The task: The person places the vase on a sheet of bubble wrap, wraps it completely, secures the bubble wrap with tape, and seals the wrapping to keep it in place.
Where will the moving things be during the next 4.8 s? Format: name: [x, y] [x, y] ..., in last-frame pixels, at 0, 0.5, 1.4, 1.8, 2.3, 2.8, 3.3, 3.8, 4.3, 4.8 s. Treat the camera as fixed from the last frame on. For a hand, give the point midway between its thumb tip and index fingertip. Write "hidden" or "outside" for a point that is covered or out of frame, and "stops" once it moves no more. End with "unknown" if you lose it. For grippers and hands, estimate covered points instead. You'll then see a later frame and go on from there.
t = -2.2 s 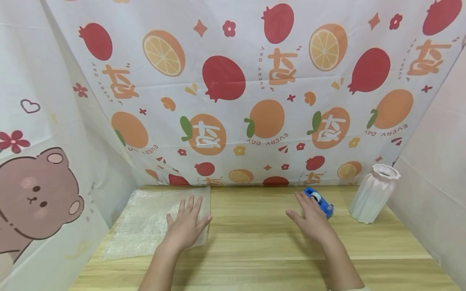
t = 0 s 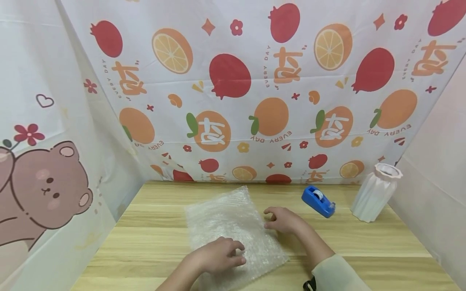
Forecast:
clear bubble wrap sheet: [233, 234] [245, 233] [255, 225] [257, 219] stops
left hand: [233, 259] [236, 247] [211, 210] [213, 207] [227, 224] [231, 238] [232, 238] [231, 233] [214, 215] [210, 223]
right hand: [252, 221] [261, 224] [273, 217] [274, 212] [273, 210] [272, 211] [289, 195] [383, 180] [367, 186] [360, 193]

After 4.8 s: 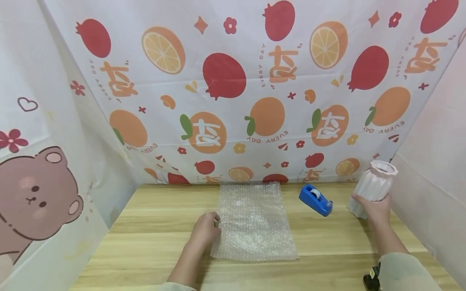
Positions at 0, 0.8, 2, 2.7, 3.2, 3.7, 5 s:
white ribbed vase: [373, 190] [358, 177] [306, 185] [284, 190] [269, 196] [261, 200] [251, 202]
left hand: [207, 226] [206, 226] [225, 204] [242, 194] [243, 191] [243, 193] [215, 183]
right hand: [357, 191] [343, 179] [293, 187] [272, 195] [258, 204] [252, 210] [267, 195]

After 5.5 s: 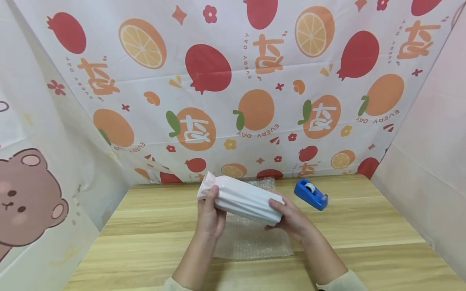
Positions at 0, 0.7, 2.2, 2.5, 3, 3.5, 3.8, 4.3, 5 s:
white ribbed vase: [242, 200] [250, 209] [246, 222] stops
left hand: [204, 181] [211, 205] [208, 225] [208, 226] [210, 226] [210, 226] [210, 225] [221, 223] [227, 256]
right hand: [255, 196] [261, 206] [254, 219] stops

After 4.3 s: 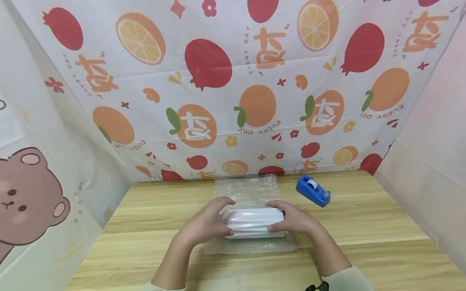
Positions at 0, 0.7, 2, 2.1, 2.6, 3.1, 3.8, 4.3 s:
left hand: [222, 221] [229, 254] [227, 234] [228, 234] [226, 235] [226, 235] [223, 231] [223, 230]
right hand: [254, 216] [253, 216] [249, 238] [249, 238] [249, 237] [250, 235] [248, 230] [248, 229]

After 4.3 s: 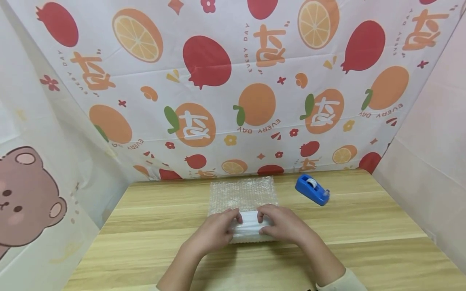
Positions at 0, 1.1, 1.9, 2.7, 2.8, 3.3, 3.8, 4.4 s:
left hand: [222, 229] [225, 227] [227, 222] [234, 223] stops

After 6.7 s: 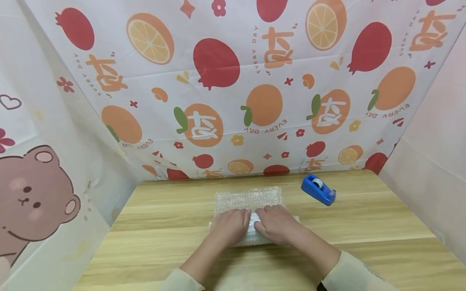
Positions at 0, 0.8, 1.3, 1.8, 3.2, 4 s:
white ribbed vase: [253, 228] [254, 224] [253, 221] [251, 219] [251, 214] [250, 212]
left hand: [234, 218] [235, 214] [234, 209] [235, 205] [234, 198] [232, 191]
right hand: [243, 218] [240, 213] [239, 208] [239, 204] [241, 199] [243, 200]

